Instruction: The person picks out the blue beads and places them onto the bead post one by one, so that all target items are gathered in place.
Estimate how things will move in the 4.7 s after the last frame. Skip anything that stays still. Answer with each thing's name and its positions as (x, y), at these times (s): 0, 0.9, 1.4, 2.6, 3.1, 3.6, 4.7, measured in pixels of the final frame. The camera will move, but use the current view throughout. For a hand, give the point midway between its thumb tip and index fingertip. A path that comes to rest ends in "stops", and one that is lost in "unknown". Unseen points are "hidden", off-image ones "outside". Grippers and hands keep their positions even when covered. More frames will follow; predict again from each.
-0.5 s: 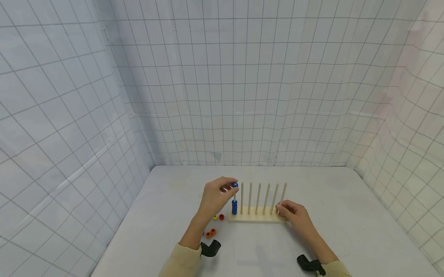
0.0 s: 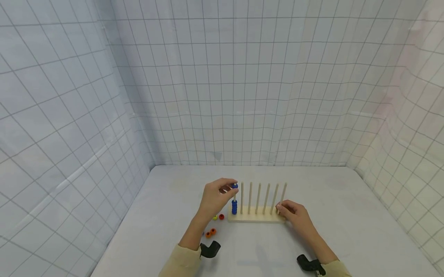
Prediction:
blue bead: (235, 186) (235, 189) (235, 190) (235, 192) (235, 195) (234, 196) (234, 200)
left hand: (230, 186) (230, 188) (230, 189) (229, 192) (229, 194) (229, 196) (228, 199)

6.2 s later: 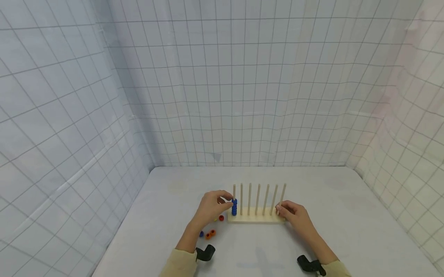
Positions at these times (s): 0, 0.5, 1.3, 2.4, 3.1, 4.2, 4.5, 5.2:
left hand: (226, 201) (221, 201) (210, 204) (197, 212) (193, 220) (192, 226) stops

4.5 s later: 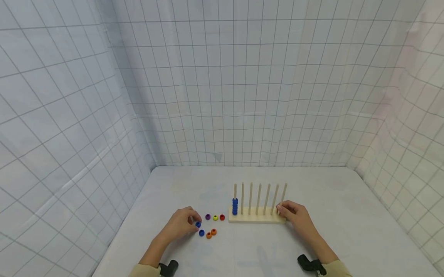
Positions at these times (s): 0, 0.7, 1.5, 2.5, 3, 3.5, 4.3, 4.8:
blue bead: (198, 225) (198, 222) (200, 218) (206, 208) (209, 205) (212, 202) (216, 196) (220, 192)
left hand: (194, 225) (194, 223) (196, 218) (202, 209) (205, 205) (207, 203) (212, 196) (215, 192)

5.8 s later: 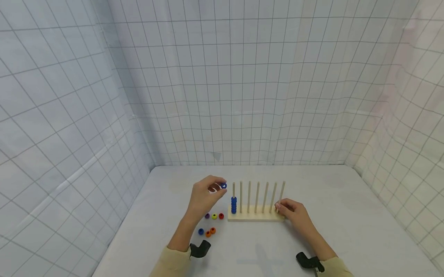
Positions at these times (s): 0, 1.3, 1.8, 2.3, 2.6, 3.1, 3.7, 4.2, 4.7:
blue bead: (223, 185) (232, 184) stops
left hand: (219, 186) (227, 184) stops

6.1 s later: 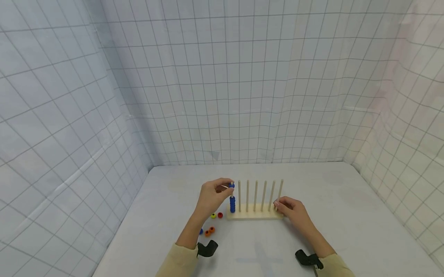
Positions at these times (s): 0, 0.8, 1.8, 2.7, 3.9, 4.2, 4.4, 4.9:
blue bead: (232, 186) (232, 188) (232, 192) stops
left hand: (227, 186) (227, 188) (227, 191) (226, 195) (219, 197) (214, 200) (211, 203) (202, 212)

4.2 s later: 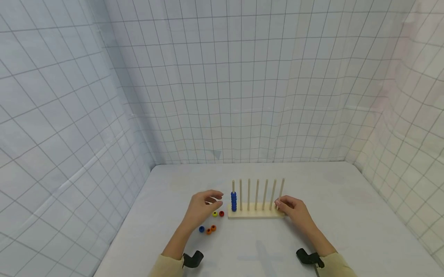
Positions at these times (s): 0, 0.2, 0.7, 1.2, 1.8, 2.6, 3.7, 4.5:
blue bead: (202, 229) (202, 229) (202, 229) (202, 229) (202, 229) (202, 229) (207, 216) (212, 205)
left hand: (216, 199) (213, 201) (204, 210) (199, 220) (197, 227) (197, 230) (202, 216) (206, 205)

